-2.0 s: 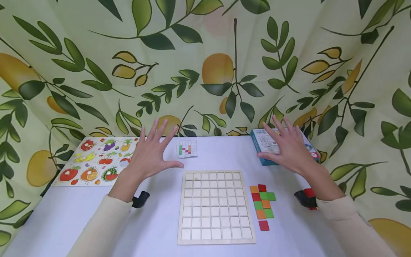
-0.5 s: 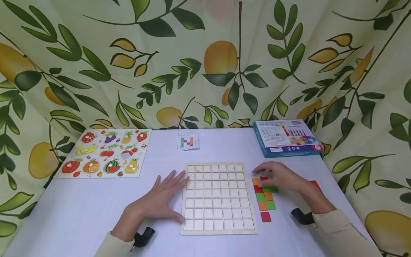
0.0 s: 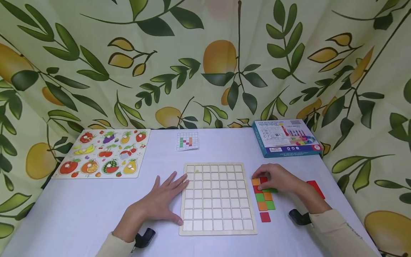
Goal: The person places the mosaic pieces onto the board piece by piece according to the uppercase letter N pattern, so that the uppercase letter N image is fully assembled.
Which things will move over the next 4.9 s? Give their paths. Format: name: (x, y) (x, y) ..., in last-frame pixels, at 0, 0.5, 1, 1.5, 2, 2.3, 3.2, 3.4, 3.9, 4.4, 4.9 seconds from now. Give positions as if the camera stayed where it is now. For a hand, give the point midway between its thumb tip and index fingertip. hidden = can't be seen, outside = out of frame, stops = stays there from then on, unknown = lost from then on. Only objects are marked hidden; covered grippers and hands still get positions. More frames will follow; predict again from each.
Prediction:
wooden grid board: (216, 197) (216, 192) (215, 187) stops
orange square tile: (256, 182) (256, 181) (254, 173) (241, 160) (228, 166) (225, 171) (221, 174) stops
right hand: (257, 185) (260, 184) (255, 175) (242, 163) (230, 168) (228, 173) (224, 177) (224, 178) (225, 177) (225, 176) (238, 161)

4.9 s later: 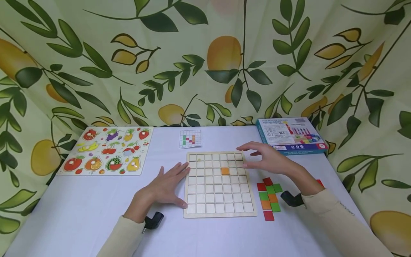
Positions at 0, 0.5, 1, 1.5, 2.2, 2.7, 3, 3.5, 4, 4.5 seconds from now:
orange square tile: (272, 198) (272, 198) (272, 198) (272, 198) (266, 195) (265, 193) (267, 193) (269, 185) (262, 165) (245, 166)
right hand: (242, 160) (266, 176) (281, 198) (277, 206) (273, 205) (266, 199) (268, 197) (271, 190) (266, 168) (248, 170)

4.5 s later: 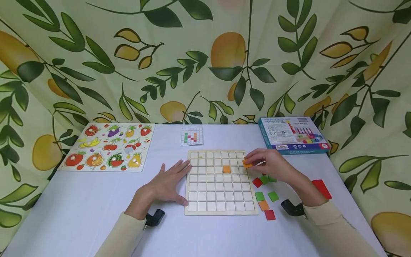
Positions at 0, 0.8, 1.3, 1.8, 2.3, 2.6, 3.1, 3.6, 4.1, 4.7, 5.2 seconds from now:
orange square tile: (247, 164) (229, 176) stops
right hand: (250, 168) (230, 180) (228, 182) (229, 182) (229, 183) (229, 183) (235, 172) (258, 177) (268, 197) (264, 212) (265, 211)

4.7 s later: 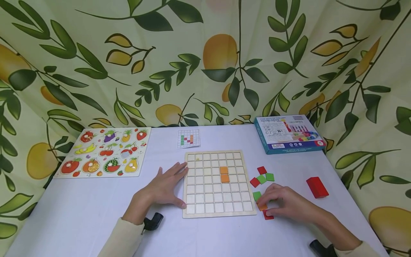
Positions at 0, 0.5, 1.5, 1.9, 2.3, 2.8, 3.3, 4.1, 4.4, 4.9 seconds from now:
orange square tile: (262, 207) (262, 206) (262, 195) (259, 178) (252, 170) (237, 174) (228, 187) stops
right hand: (262, 212) (263, 211) (263, 202) (262, 185) (253, 176) (238, 180) (228, 191) stops

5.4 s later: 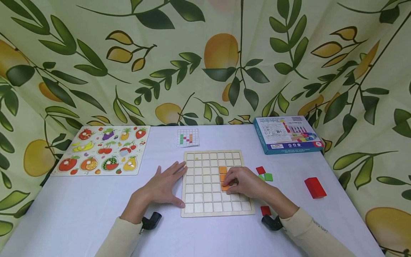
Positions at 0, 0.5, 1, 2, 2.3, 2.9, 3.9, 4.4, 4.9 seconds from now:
red square tile: (261, 170) (261, 170) (261, 170) (261, 170) (261, 170) (261, 170) (260, 166) (258, 165) (241, 183)
right hand: (226, 192) (226, 192) (235, 174) (261, 168) (260, 170) (260, 173) (261, 171) (259, 168) (241, 187)

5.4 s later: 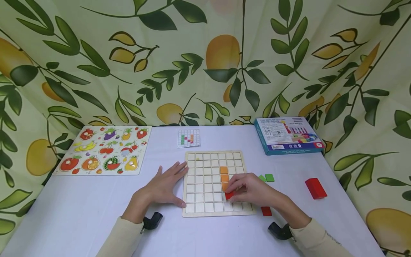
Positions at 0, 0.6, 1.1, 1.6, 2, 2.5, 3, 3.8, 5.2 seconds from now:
right hand: (229, 200) (229, 203) (227, 202) (227, 203) (227, 203) (227, 203) (235, 192) (260, 180) (257, 189)

